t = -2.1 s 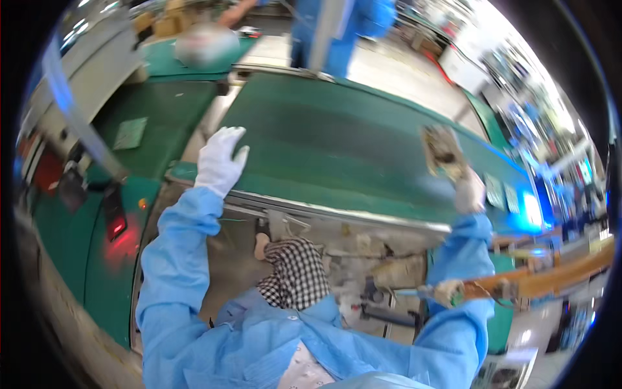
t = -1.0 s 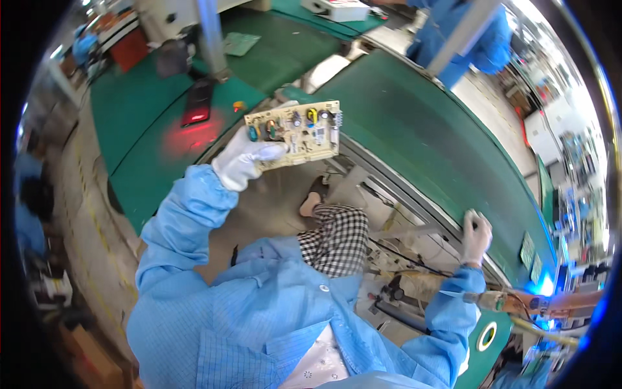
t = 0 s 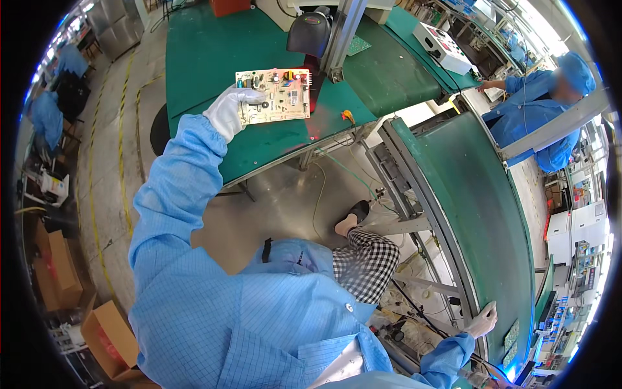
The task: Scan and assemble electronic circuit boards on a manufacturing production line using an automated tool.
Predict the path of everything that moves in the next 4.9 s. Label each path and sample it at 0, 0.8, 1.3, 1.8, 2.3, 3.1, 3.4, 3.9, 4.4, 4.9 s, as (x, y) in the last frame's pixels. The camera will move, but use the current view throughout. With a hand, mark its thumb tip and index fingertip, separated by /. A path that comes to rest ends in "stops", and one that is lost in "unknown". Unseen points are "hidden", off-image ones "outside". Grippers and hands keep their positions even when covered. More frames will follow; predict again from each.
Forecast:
cream and green circuit board: (273, 95) (288, 95) (399, 224) (444, 290) (440, 311) (438, 305) (441, 308) (443, 306) (446, 308) (449, 301)
hanging glue dispenser with blue nozzle: (506, 373) (506, 373) (509, 366) (523, 324) (515, 329) (517, 326) (516, 326) (516, 328) (513, 329) (511, 334)
left hand: (260, 94)/(273, 89) (269, 82)/(279, 77) (375, 222)/(390, 210) (425, 291)/(438, 286) (429, 318)/(435, 307) (403, 307)/(425, 300) (422, 307)/(429, 297) (425, 302)/(430, 294) (427, 299)/(433, 288) (429, 288)/(435, 285)
right hand: (492, 303)/(494, 304) (499, 303)/(503, 302) (510, 373)/(528, 341) (531, 323)/(536, 290) (524, 329)/(528, 307) (528, 337)/(529, 310) (525, 330)/(526, 303) (528, 336)/(529, 307) (527, 336)/(527, 313) (528, 341)/(526, 311)

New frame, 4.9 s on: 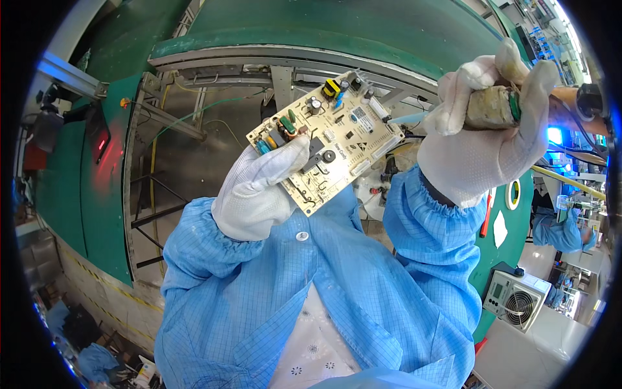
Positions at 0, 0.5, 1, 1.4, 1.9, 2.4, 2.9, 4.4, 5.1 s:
cream and green circuit board: (326, 142) (325, 146) (313, 128) (153, 43) (144, 37) (119, 49) (99, 60) (99, 60) hidden
cream and green circuit board: (508, 73) (508, 73) (508, 73) (508, 73) (508, 73) (508, 73) (500, 59) (158, 89) (87, 165)
hanging glue dispenser with blue nozzle: (514, 106) (512, 121) (540, 98) (535, 159) (543, 176) stops
left hand: (303, 143)/(320, 126) (295, 148)/(320, 125) (274, 125)/(300, 103) (132, 38)/(145, 19) (123, 36)/(131, 24) (128, 18)/(114, 24) (218, 22)/(216, 2) (161, 112)/(168, 78) (75, 179)/(80, 164)
right hand: (562, 104)/(500, 42) (546, 109)/(498, 54) (541, 117)/(522, 65) (523, 100)/(508, 84) (490, 84)/(488, 93) (487, 90)/(502, 88) (485, 74)/(501, 75) (451, 68)/(454, 72) (455, 69)/(457, 69)

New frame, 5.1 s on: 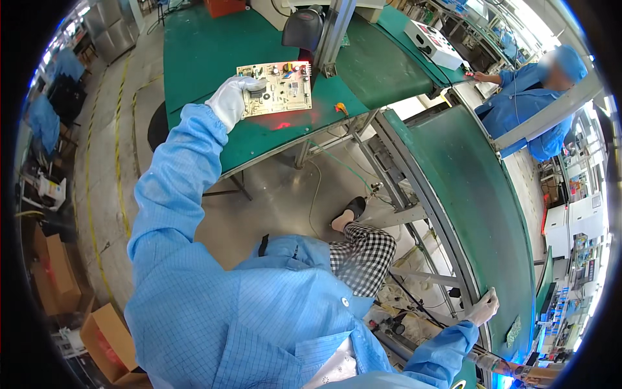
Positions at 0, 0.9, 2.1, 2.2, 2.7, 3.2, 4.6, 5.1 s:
cream and green circuit board: (275, 88) (272, 86) (273, 74) (274, 73) (375, 196) (448, 289) (441, 297) (442, 295)
hanging glue dispenser with blue nozzle: (502, 367) (502, 367) (502, 367) (502, 367) (509, 354) (518, 309) stops
left hand: (260, 80)/(271, 78) (260, 76)/(266, 78) (261, 63)/(268, 61) (261, 62)/(268, 57) (363, 185)/(374, 183) (415, 293)/(428, 288) (408, 300)/(423, 291) (418, 289)/(422, 285)
right hand: (491, 290)/(492, 291) (492, 290)/(491, 292) (491, 290)/(493, 290) (504, 295)/(503, 291) (516, 346)/(525, 322) (529, 306)/(536, 277) (529, 308)/(526, 282) (529, 312)/(523, 285)

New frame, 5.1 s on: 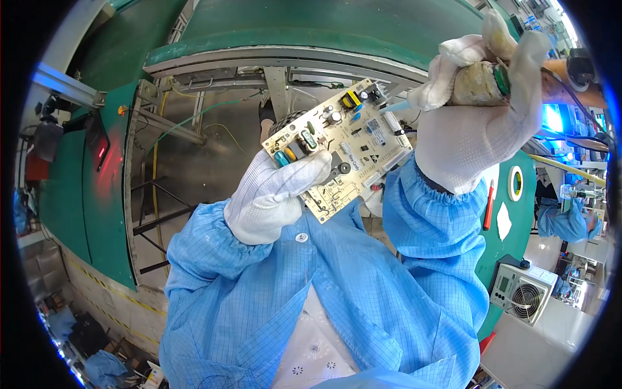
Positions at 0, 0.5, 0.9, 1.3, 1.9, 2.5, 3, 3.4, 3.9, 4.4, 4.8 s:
cream and green circuit board: (337, 150) (331, 151) (318, 137) (307, 142) (193, 140) (92, 63) (55, 80) stops
hanging glue dispenser with blue nozzle: (502, 83) (498, 81) (507, 88) (498, 90) (524, 113) (549, 166) stops
left hand: (316, 162)/(325, 148) (310, 166)/(319, 144) (294, 148)/(314, 128) (274, 133)/(309, 125) (262, 133)/(283, 120) (121, 47)/(118, 38) (222, 154)/(226, 143) (224, 219)/(227, 208) (227, 209)/(228, 198) (229, 210)/(233, 196) (234, 209)/(234, 199)
right hand: (528, 63)/(465, 20) (534, 69)/(465, 24) (550, 75)/(470, 15) (541, 85)/(491, 33) (539, 79)/(491, 49) (454, 76)/(462, 77) (456, 78)/(462, 80) (459, 81)/(464, 81) (465, 82)/(466, 85) (466, 85)/(467, 84) (467, 87)/(466, 80)

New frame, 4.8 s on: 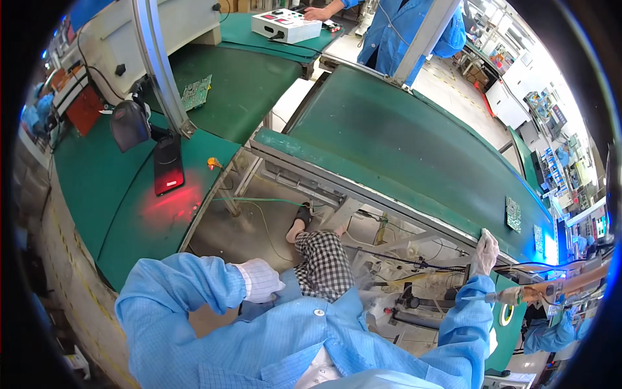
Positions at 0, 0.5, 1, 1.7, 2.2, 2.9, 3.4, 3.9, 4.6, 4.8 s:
cream and green circuit board: (513, 214) (513, 214) (513, 214) (513, 214) (513, 214) (513, 214) (506, 209) (496, 203) (479, 174) (479, 195)
left hand: (274, 297)/(275, 289) (268, 292)/(274, 279) (267, 287)/(270, 275) (269, 288)/(275, 275) (266, 285)/(269, 273) (265, 279)/(264, 269) (289, 290)/(293, 279) (318, 290)/(325, 276) (414, 232)/(417, 207) (433, 226)/(434, 196)
right hand: (482, 237)/(483, 231) (483, 236)/(482, 232) (483, 233)/(483, 234) (483, 235)/(483, 234) (484, 235)/(484, 235) (487, 227)/(487, 230) (506, 220)/(512, 226) (501, 224)/(505, 214) (506, 188)/(496, 189) (502, 203)/(493, 202)

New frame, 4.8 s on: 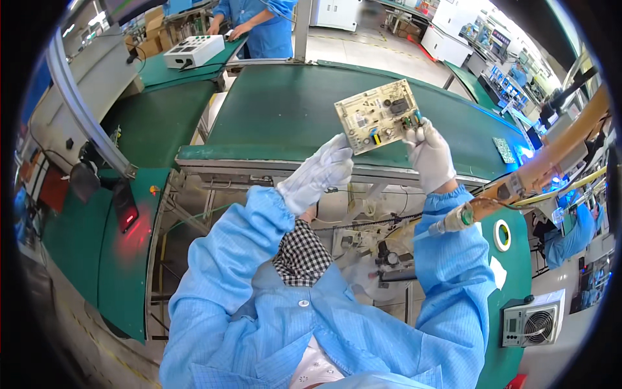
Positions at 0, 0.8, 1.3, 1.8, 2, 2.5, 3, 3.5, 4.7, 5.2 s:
cream and green circuit board: (379, 117) (361, 139) (300, 125) (175, 204) (140, 236) (111, 242) (108, 241) (105, 240) (102, 236) (103, 222)
left hand: (342, 168)/(345, 141) (359, 146)/(366, 110) (302, 132)/(304, 125) (175, 210)/(181, 193) (137, 237)/(143, 219) (103, 245)/(109, 236) (101, 241)/(106, 234) (96, 243)/(102, 237) (89, 236)/(95, 230) (88, 225)/(92, 220)
right hand: (428, 119)/(417, 122) (370, 110)/(372, 127) (415, 139)/(418, 142) (418, 148)/(416, 139) stops

